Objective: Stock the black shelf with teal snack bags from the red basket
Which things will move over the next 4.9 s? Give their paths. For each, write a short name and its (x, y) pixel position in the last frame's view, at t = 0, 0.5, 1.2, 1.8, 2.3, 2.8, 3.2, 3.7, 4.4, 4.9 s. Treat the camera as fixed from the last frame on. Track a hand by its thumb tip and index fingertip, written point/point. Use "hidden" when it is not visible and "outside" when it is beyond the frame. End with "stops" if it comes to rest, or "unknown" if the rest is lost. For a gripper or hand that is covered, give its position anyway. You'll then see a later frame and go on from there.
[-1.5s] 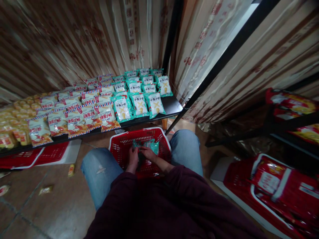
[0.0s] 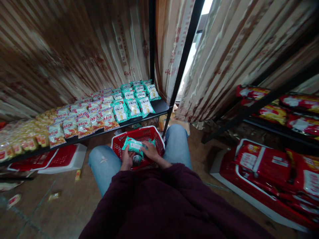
teal snack bag: (135, 146) (134, 145) (140, 143) (144, 140) (142, 142) (141, 142) (139, 143) (138, 142) (145, 128) (153, 118)
left hand: (128, 145)/(130, 145) (127, 145)/(130, 145) (135, 145)/(137, 143) (134, 146)/(137, 143) (137, 148)/(137, 146) (139, 147)/(138, 146) (138, 146)/(139, 144) (137, 146)/(137, 144) (144, 129)/(142, 129) (152, 118)/(149, 120)
right hand: (142, 148)/(141, 143) (139, 150)/(139, 142) (138, 153)/(141, 139) (143, 146)/(145, 138) (143, 145)/(144, 140) (142, 143)/(142, 142) (141, 144)/(140, 144) (142, 142)/(141, 144) (154, 130)/(152, 127) (165, 122)/(160, 121)

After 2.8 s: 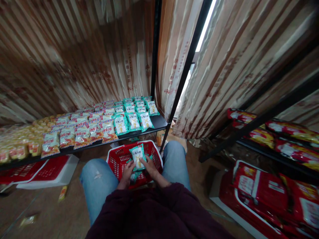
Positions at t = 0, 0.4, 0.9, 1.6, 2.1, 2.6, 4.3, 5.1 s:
teal snack bag: (138, 157) (136, 158) (135, 157) (144, 142) (151, 133) (156, 128) (157, 111) (156, 111)
left hand: (136, 162)/(135, 161) (135, 161)/(136, 159) (134, 160)/(134, 159) (143, 144)/(140, 143) (152, 134)/(148, 134) unknown
right hand: (140, 158)/(139, 157) (138, 159)/(137, 159) (139, 157)/(138, 159) (153, 145)/(150, 142) (163, 138)/(158, 136) (164, 134)/(165, 132) (159, 121)/(163, 114) (159, 122)/(161, 116)

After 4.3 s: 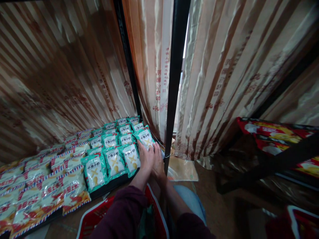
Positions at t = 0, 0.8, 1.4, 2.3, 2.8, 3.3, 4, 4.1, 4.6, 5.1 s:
teal snack bag: (145, 139) (144, 139) (144, 138) (143, 137) (143, 137) (144, 137) (143, 139) (142, 132) stops
teal snack bag: (132, 159) (132, 159) (132, 159) (132, 159) (132, 159) (132, 159) (132, 159) (130, 157) (131, 155) (140, 146)
left hand: (150, 147)/(138, 138) (149, 147)/(140, 139) (147, 143)/(141, 138) (147, 143)/(140, 136) (147, 143)/(139, 138) (155, 147)/(150, 138) (140, 167)/(135, 156) (137, 170)/(133, 158) (138, 170)/(135, 159) (145, 163)/(142, 152)
right hand: (150, 155)/(153, 143) (151, 154)/(151, 144) (150, 145)/(151, 136) (149, 145)/(149, 134) (148, 144)/(150, 135) (151, 146)/(150, 137) (142, 152)/(139, 144) (139, 154)/(135, 146) (137, 156)/(135, 148) (145, 150)/(143, 141)

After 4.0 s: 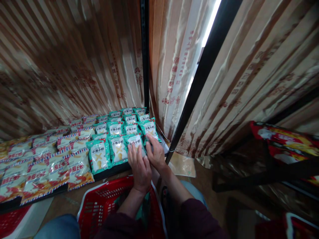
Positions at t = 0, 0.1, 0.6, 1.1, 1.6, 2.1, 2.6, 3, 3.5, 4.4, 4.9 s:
teal snack bag: (150, 130) (148, 124) stops
teal snack bag: (135, 147) (135, 147) (136, 145) (146, 137) (152, 132) (155, 135) (153, 136) (154, 134) (153, 137) stops
left hand: (144, 157)/(140, 146) (141, 159)/(138, 148) (142, 160)/(139, 149) (150, 154)/(148, 143) (154, 149)/(153, 138) (152, 149)/(152, 138) (149, 144)/(147, 136) (150, 142)/(148, 135) (149, 145)/(147, 137) stops
right hand: (148, 143)/(145, 135) (144, 145)/(141, 136) (143, 147)/(140, 139) (152, 141)/(150, 133) (157, 138)/(158, 128) (155, 139)/(163, 127) (153, 139)/(159, 128) (153, 137)/(159, 126) (153, 139)/(157, 127) (154, 140)/(151, 133) (154, 141)/(152, 133)

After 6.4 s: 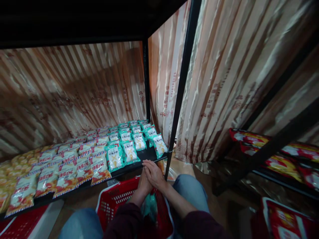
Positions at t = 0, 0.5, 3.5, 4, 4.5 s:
left hand: (154, 174)/(156, 172) (143, 208)/(146, 205) (126, 208)/(125, 212) (118, 202)/(118, 198) (126, 206)/(125, 208)
right hand: (147, 168)/(142, 165) (137, 196)/(133, 197) unknown

